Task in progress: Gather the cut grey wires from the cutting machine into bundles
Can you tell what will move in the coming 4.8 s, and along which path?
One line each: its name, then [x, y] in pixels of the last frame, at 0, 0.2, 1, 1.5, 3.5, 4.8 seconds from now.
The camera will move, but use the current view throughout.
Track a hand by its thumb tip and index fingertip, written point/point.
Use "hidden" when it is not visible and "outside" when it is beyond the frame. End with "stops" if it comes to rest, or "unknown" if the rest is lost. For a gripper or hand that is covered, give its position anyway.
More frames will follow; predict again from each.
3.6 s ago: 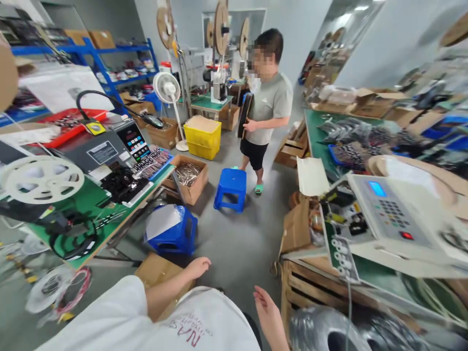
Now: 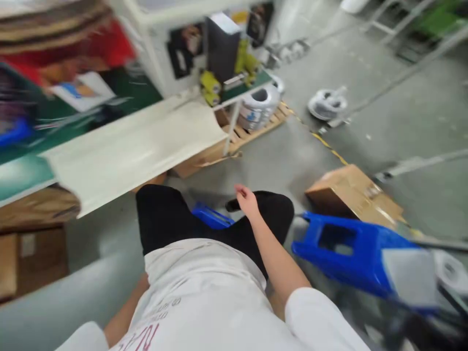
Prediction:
bundle of cut grey wires: hidden hidden [148, 140] [134, 153] [187, 210] [182, 225]
right hand: [236, 193]/[234, 186] [222, 186]/[219, 181] [207, 180]/[205, 178] [205, 182]/[204, 180] [225, 177]/[222, 175] [214, 180]/[209, 179]

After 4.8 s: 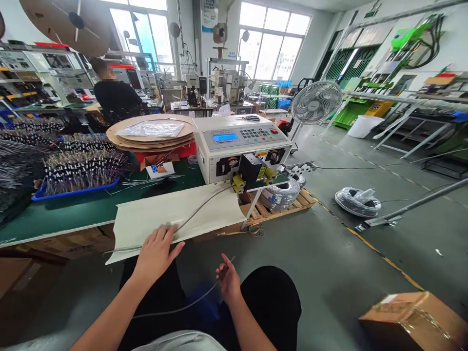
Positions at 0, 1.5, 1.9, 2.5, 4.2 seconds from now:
bundle of cut grey wires: [179, 309] [169, 300] [177, 296] [181, 304] [175, 297]
right hand: [228, 258]/[223, 254] [235, 263]/[232, 260] [236, 259]/[233, 258] [230, 259]/[226, 258] [232, 260]/[228, 259]

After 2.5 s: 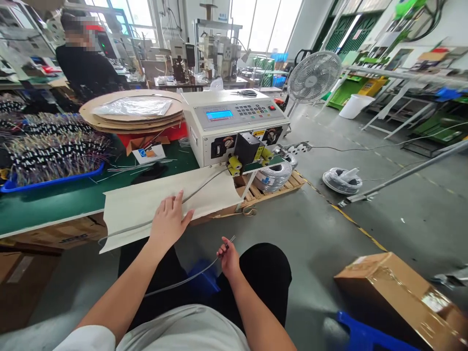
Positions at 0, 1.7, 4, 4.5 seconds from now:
left hand: [192, 211]/[182, 191] [145, 293]/[144, 290] [159, 311]/[168, 295] [159, 300]/[163, 291]

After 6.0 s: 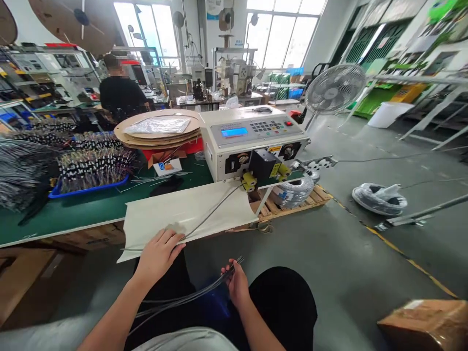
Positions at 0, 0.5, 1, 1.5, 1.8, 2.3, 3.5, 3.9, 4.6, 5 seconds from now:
bundle of cut grey wires: [183, 299] [184, 296] [184, 297] [184, 297] [200, 297] [186, 301] [191, 295] [191, 298] [192, 300] [186, 302]
left hand: [181, 244]/[184, 235] [164, 318]/[174, 306] [157, 315]/[165, 303] [209, 294]/[209, 283] [215, 292]/[215, 288] [201, 229]/[195, 208] [178, 304]/[184, 293] [176, 309]/[181, 298] [156, 309]/[152, 312] [183, 254]/[187, 244]

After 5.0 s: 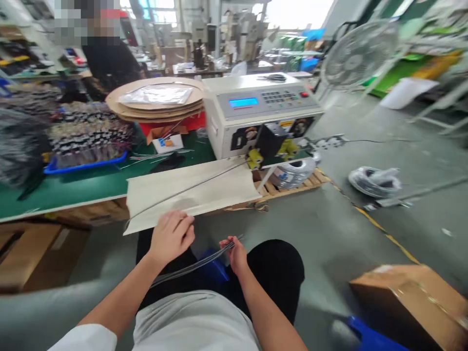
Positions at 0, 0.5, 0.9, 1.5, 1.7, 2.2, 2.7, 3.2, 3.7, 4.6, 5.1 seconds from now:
bundle of cut grey wires: [190, 268] [192, 268] [186, 271] [192, 268] [190, 270] [193, 266] [205, 256] [188, 266] [190, 268] [194, 263] [186, 270]
left hand: [188, 228]/[191, 219] [199, 210]/[195, 188] [181, 226]/[184, 213] [177, 283]/[178, 280] [175, 281]/[179, 275] [204, 267]/[203, 250] [227, 245]/[225, 253] [221, 242]/[223, 237] [198, 211]/[193, 197] [189, 270]/[186, 272] [152, 281]/[161, 272]

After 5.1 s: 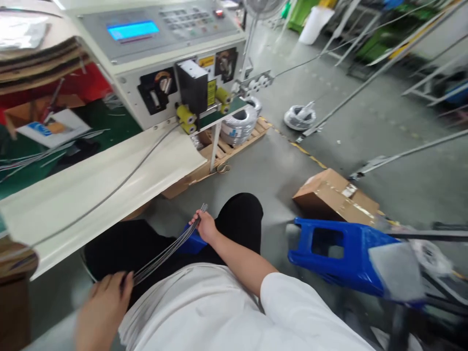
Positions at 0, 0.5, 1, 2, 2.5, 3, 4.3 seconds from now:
bundle of cut grey wires: [161, 258] [168, 252] [166, 254] [168, 248] [152, 263] [164, 253] [157, 258]
left hand: [125, 288]/[134, 274] [141, 260]/[145, 258] [151, 186]/[131, 169] [163, 261]/[162, 261] unknown

